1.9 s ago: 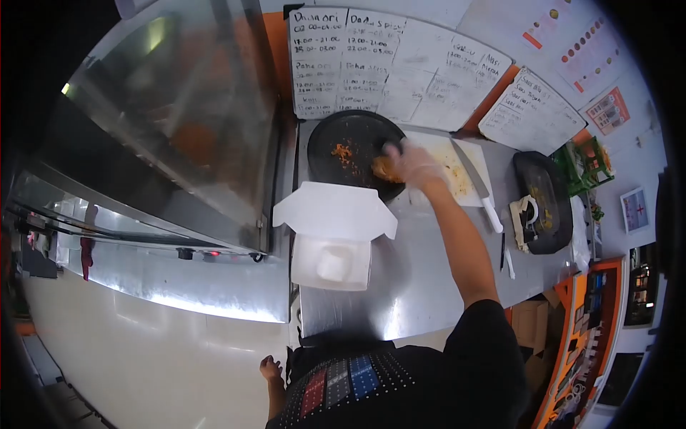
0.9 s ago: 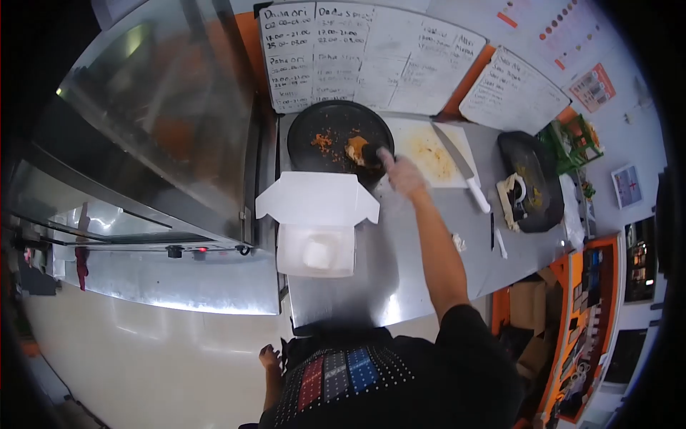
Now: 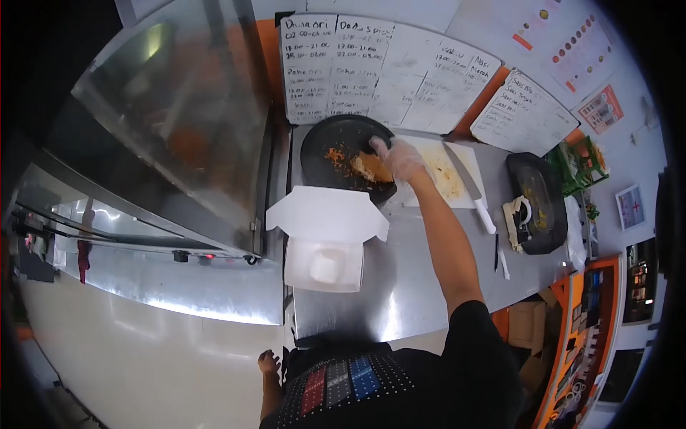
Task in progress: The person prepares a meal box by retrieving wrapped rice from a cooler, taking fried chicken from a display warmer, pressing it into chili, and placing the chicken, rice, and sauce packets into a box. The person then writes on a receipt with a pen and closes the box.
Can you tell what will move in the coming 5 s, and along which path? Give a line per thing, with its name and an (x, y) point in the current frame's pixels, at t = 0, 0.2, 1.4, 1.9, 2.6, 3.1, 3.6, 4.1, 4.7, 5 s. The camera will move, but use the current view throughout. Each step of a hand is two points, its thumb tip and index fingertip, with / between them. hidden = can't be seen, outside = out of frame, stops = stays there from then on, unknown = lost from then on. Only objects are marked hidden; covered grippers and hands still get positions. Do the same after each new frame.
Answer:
black stone pestle: (377, 144) (361, 163) (377, 171) (365, 134) (364, 140) stops
fried chicken piece: (372, 167) (372, 167) (372, 167) (372, 167) (365, 167) (362, 172) (402, 162) (349, 257) stops
left hand: (269, 349)/(268, 347) (270, 351)/(269, 349) (269, 353)/(270, 352) (267, 352)/(267, 350) (271, 350)/(271, 349) (279, 358)/(279, 356) (251, 333)/(252, 330) (337, 275)/(329, 251) (340, 281)/(329, 251) (343, 286)/(333, 254)
right hand: (375, 143)/(389, 151) (362, 165)/(377, 172) (377, 173)/(395, 181) (369, 139)/(381, 131) (357, 177)/(355, 161) (358, 173)/(360, 166) (412, 143)/(399, 145) (354, 231)/(345, 232) (343, 236)/(338, 235) (344, 232)/(339, 232)

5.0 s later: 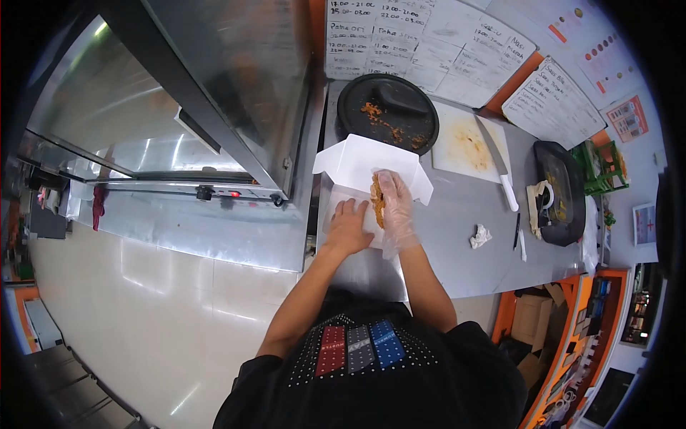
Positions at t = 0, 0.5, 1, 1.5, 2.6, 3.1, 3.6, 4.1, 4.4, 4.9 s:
fried chicken piece: (378, 201) (376, 209) (373, 216) (382, 216) (414, 246) stops
white paper meal box: (364, 195) (360, 194) (359, 195) (364, 197) (376, 213) (396, 225) (404, 227) stops
white wrapped rice: hidden hidden (355, 218) (364, 223) (384, 250) stops
left hand: (369, 236)/(362, 202) (359, 225)/(349, 199) (357, 234)/(350, 199) (369, 238)/(360, 210) (358, 272)/(358, 269) (384, 279)/(380, 259) (472, 235)/(469, 228) (570, 248)/(571, 247) (560, 258)/(559, 258) (564, 254)/(563, 254)
right hand: (379, 177)/(372, 178) (360, 208)/(370, 198) (376, 219)/(377, 201) (387, 216)/(389, 198) (419, 307)/(415, 313) (478, 335)/(480, 330) (523, 310)/(520, 310) (588, 267)/(587, 266) (614, 188)/(613, 186) (605, 155)/(603, 154)

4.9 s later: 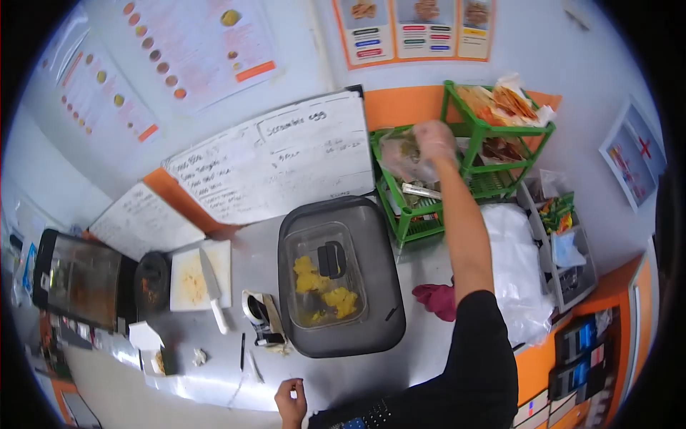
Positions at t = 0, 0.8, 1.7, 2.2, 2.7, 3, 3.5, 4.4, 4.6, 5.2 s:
small clear sauce sachet: hidden (319, 341) (141, 359) (144, 357) (149, 357) (152, 354) (151, 354) hidden hidden hidden
left hand: (299, 381)/(300, 381) (337, 370)/(313, 332) (137, 359)/(137, 357) (139, 356)/(135, 352) (148, 359)/(148, 357) (150, 355)/(150, 353) (146, 356)/(146, 353) (145, 356)/(138, 350) (149, 367)/(143, 365) (288, 349)/(278, 346)
right hand: (423, 130)/(424, 133) (318, 359)/(315, 346) (273, 371)/(278, 367) (266, 370)/(272, 367) (274, 375)/(280, 373) (283, 379)/(289, 373) (297, 384)/(302, 381) (305, 388)/(310, 383) (347, 375)/(352, 367) (543, 159)/(544, 154)

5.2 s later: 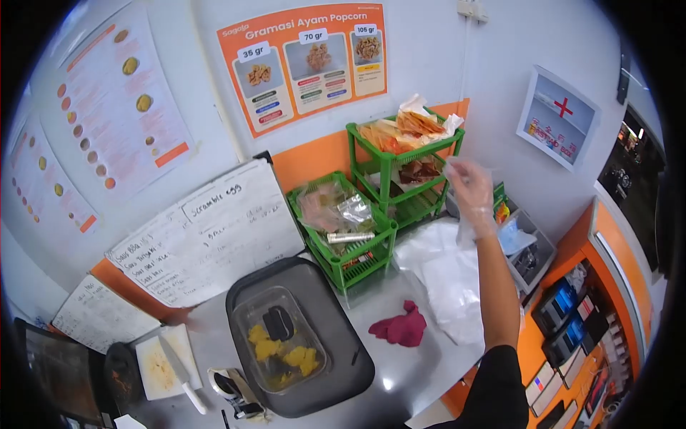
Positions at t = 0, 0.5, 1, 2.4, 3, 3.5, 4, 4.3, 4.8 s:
white paper meal box: (130, 423) (130, 423) (130, 423) (130, 423) (130, 423) (130, 423) outside stops
orange chili sauce packet: hidden (381, 135) (431, 101) hidden hidden hidden outside outside outside
left hand: (268, 415)/(257, 414) (284, 425)/(275, 428) outside unknown
right hand: (451, 169)/(451, 164) (394, 147)/(384, 138) (393, 134)/(395, 126) outside unknown

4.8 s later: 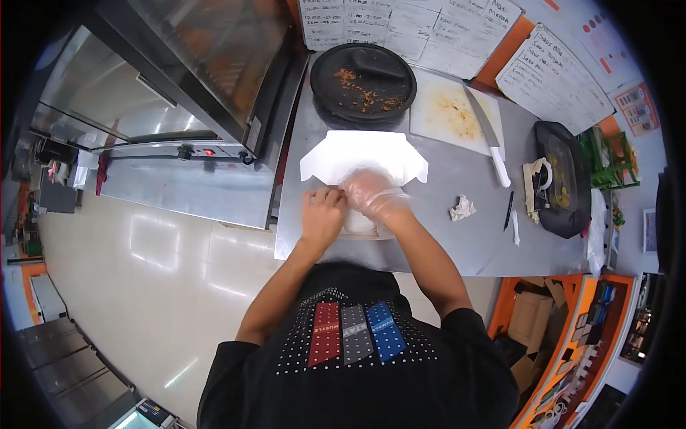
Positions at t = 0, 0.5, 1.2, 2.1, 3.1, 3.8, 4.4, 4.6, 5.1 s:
orange chili sauce packet: (363, 188) (346, 190) stops
left hand: (339, 206)/(343, 200) (339, 202)/(339, 199) (338, 197)/(341, 193) (325, 211)/(323, 195) (268, 233)/(268, 234) (266, 222)/(269, 220) (201, 197)/(199, 194) (200, 183)/(198, 176) (236, 167)/(224, 149)
right hand: (349, 193)/(350, 192) (358, 190)/(363, 188) (365, 193)/(362, 189) (391, 191)/(391, 185) (278, 227)/(273, 225) (248, 243)/(259, 232) (204, 250)/(193, 219) (107, 162)/(101, 118) (82, 141)/(93, 132)

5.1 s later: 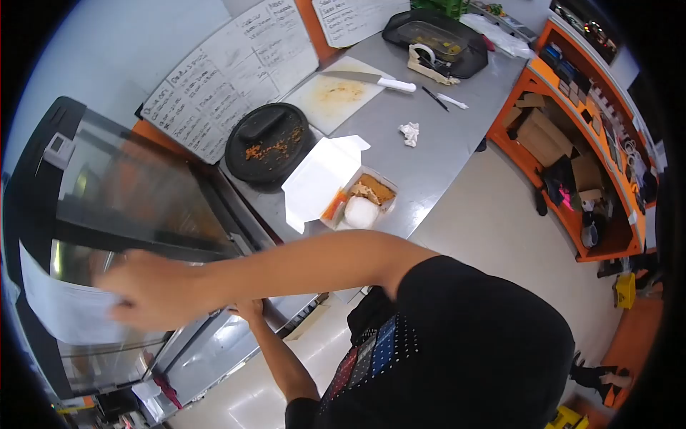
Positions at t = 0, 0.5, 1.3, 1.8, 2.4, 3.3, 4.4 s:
white paper receipt: (66, 306) (422, 169) (429, 147) (413, 148) (410, 149) hidden hidden
black pen: (435, 99) (435, 99) (436, 100) (386, 123) (433, 140) stops
left hand: (254, 282)/(233, 281) (311, 272)/(307, 264) (435, 152)/(423, 141) (424, 152)/(397, 142) (430, 156)/(395, 142) unknown
right hand: (124, 316)/(127, 306) (439, 170)/(440, 170) (449, 111)/(451, 107) (405, 126)/(399, 129) (422, 147)/(421, 142) stops

